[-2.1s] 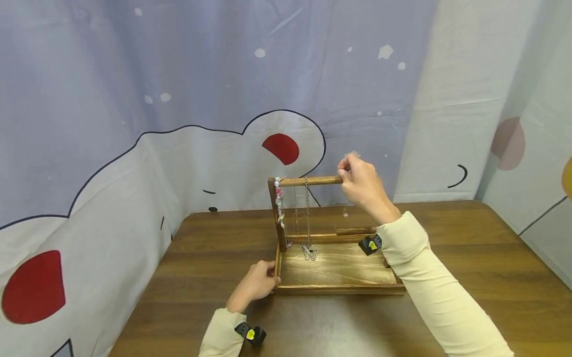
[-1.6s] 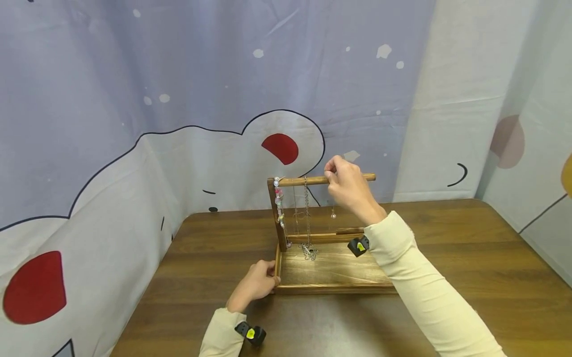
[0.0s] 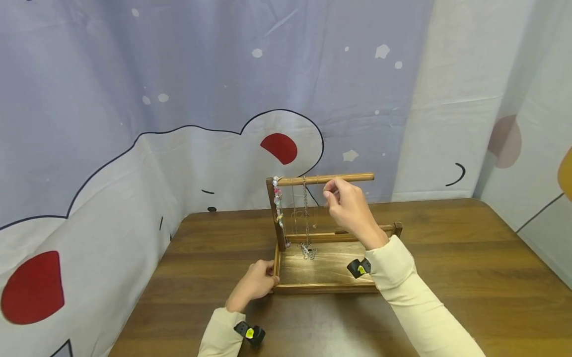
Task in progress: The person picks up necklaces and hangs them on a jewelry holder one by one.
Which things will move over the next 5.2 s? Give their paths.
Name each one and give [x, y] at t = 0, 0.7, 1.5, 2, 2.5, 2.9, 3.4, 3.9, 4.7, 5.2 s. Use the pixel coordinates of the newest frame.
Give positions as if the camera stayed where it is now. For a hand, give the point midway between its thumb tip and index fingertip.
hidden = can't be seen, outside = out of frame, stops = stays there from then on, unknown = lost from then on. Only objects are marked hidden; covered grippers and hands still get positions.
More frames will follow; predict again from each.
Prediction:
silver chain necklace with small pendant: [307, 253] [307, 253] [307, 253] [308, 252] [309, 253] [309, 254] [308, 254] [310, 258] [314, 264] [316, 258]
right hand: [321, 193] [303, 243] [307, 258] [310, 265] [321, 271] [319, 267] [315, 261] [312, 257] [312, 242] [313, 226]

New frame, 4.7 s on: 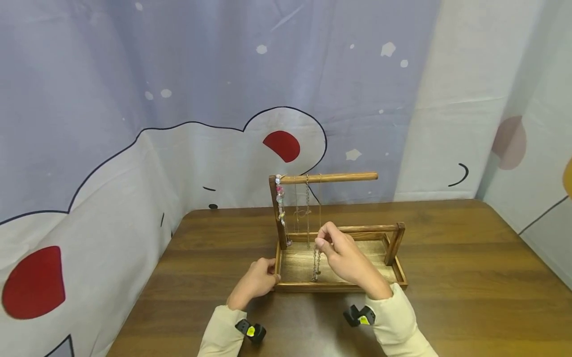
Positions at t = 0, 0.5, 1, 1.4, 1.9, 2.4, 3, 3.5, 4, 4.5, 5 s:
silver chain necklace with small pendant: [316, 264] [318, 257] [321, 247] [324, 238] [329, 225] [338, 216] [356, 212] [371, 208] [379, 200] [375, 194] [366, 194]
right hand: [315, 241] [315, 225] [318, 212] [321, 203] [325, 189] [336, 184] [354, 180] [372, 174] [379, 168] [375, 163] [362, 163]

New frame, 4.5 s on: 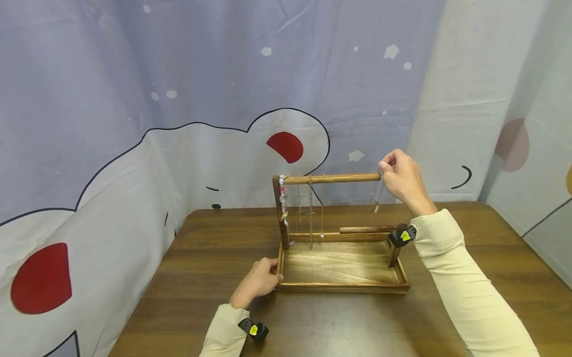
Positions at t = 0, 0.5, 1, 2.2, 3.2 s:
silver chain necklace with small pendant: [378, 194] [369, 194] [350, 197] [338, 202] hidden
right hand: [377, 164] [365, 164] [350, 168] [336, 176] unknown

